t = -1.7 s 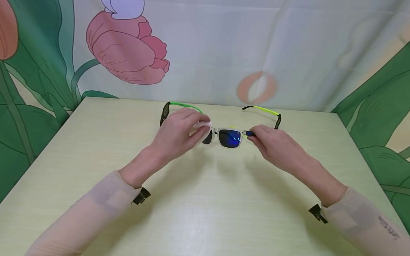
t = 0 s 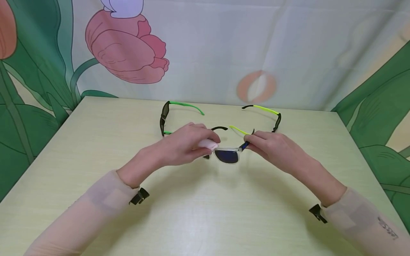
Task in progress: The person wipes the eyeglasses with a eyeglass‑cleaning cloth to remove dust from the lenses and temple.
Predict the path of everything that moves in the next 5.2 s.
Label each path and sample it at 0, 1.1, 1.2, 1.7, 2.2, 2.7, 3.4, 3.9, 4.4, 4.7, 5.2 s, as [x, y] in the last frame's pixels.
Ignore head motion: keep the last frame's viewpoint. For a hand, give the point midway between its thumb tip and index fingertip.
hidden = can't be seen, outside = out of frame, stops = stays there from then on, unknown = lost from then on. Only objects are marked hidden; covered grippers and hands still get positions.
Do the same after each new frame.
clear-framed sunglasses with blue lenses and dark temples: [222, 153] [224, 152] [225, 152] [226, 152] [227, 150] [229, 150] [231, 151] [230, 149] [227, 147] [228, 148] [231, 151]
small white cleaning cloth: [208, 144] [192, 127] [191, 128] [217, 149] [222, 148] [222, 151] [227, 151] [224, 150] [220, 147] [222, 149] [228, 149]
left hand: [209, 146] [211, 145] [211, 145] [212, 147] [216, 147] [215, 148] [218, 149] [215, 147] [211, 145] [213, 146] [216, 147]
right hand: [236, 144] [236, 138] [236, 140] [237, 140] [234, 141] [230, 144] [228, 146] [229, 142] [232, 141] [231, 141] [228, 143]

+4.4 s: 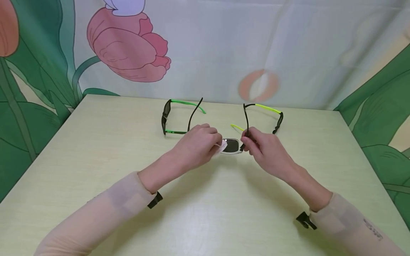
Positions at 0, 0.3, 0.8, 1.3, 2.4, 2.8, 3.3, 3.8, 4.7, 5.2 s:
small white cleaning cloth: [222, 146] [224, 148] [230, 148] [226, 147] [230, 147] [226, 149] [224, 148] [216, 148] hidden hidden
left hand: [213, 144] [215, 145] [217, 146] [215, 145] [218, 146] [216, 149] [217, 146] [212, 141] [198, 145] [199, 147]

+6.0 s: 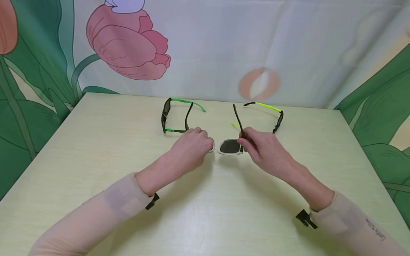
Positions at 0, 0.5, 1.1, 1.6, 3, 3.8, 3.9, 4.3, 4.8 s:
clear-framed sunglasses with blue lenses and dark temples: [223, 147] [223, 147] [223, 147] [223, 148] [228, 149] [232, 151] [233, 151] [233, 154] [232, 155]
small white cleaning cloth: hidden hidden hidden hidden [215, 164] hidden hidden hidden [226, 156]
left hand: [197, 146] [198, 146] [198, 145] [197, 145] [212, 147] [212, 149] [212, 148] [212, 150] [215, 152]
right hand: [231, 142] [231, 142] [231, 142] [231, 142] [237, 138] [241, 135] [241, 135] [237, 133] [238, 133]

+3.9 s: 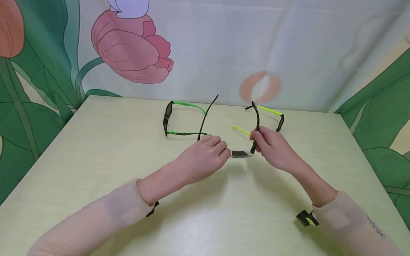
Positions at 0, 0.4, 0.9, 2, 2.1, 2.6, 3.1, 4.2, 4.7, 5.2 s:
small white cleaning cloth: hidden hidden [227, 158] [229, 153] [229, 153] [229, 154] [228, 152] [210, 152] [207, 165] [215, 166]
left hand: [213, 150] [213, 152] [217, 155] [217, 151] [217, 151] [218, 151] [221, 151] [206, 150] [207, 160] [210, 161]
right hand: [242, 137] [238, 136] [239, 135] [226, 153] [226, 153] [227, 154] [226, 151] [237, 154] [238, 156] [232, 156]

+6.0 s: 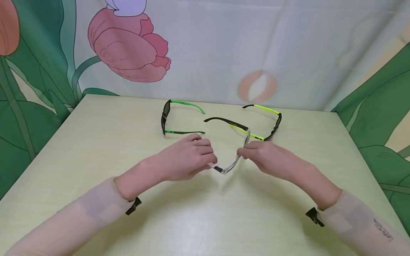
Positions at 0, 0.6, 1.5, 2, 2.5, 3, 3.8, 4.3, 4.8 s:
clear-framed sunglasses with blue lenses and dark temples: [238, 154] [242, 154] [242, 155] [238, 154] [239, 154] [242, 154] [248, 157] [243, 162] [237, 166]
small white cleaning cloth: [212, 165] [199, 155] [197, 162] [211, 172] [206, 171] [200, 164] [178, 151] [192, 136] [200, 135]
left hand: [207, 161] [196, 154] [199, 157] [210, 165] [207, 163] [200, 159] [179, 148] [191, 135] [200, 133]
right hand: [236, 154] [240, 153] [239, 154] [234, 155] [237, 155] [239, 154] [245, 156] [241, 161] [234, 164]

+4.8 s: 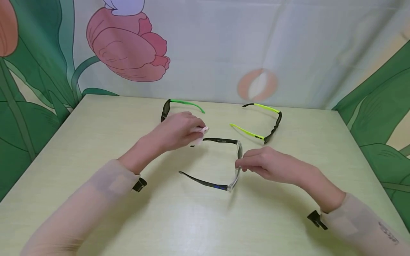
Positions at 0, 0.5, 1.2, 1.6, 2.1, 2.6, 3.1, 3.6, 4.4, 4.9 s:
clear-framed sunglasses with blue lenses and dark temples: [237, 165] [232, 164] [227, 164] [226, 165] [228, 162] [231, 160] [235, 158] [237, 157] [229, 162] [226, 163]
small white cleaning cloth: [200, 134] [207, 140] [217, 139] [219, 138] [215, 135] [207, 132] [198, 129] [192, 131] [207, 135] [218, 137]
left hand: [200, 133] [206, 137] [215, 137] [215, 136] [213, 134] [206, 131] [197, 128] [190, 130] [206, 132] [215, 136]
right hand: [234, 163] [230, 163] [226, 163] [226, 162] [228, 160] [231, 157] [235, 156] [236, 155] [229, 160] [226, 160]

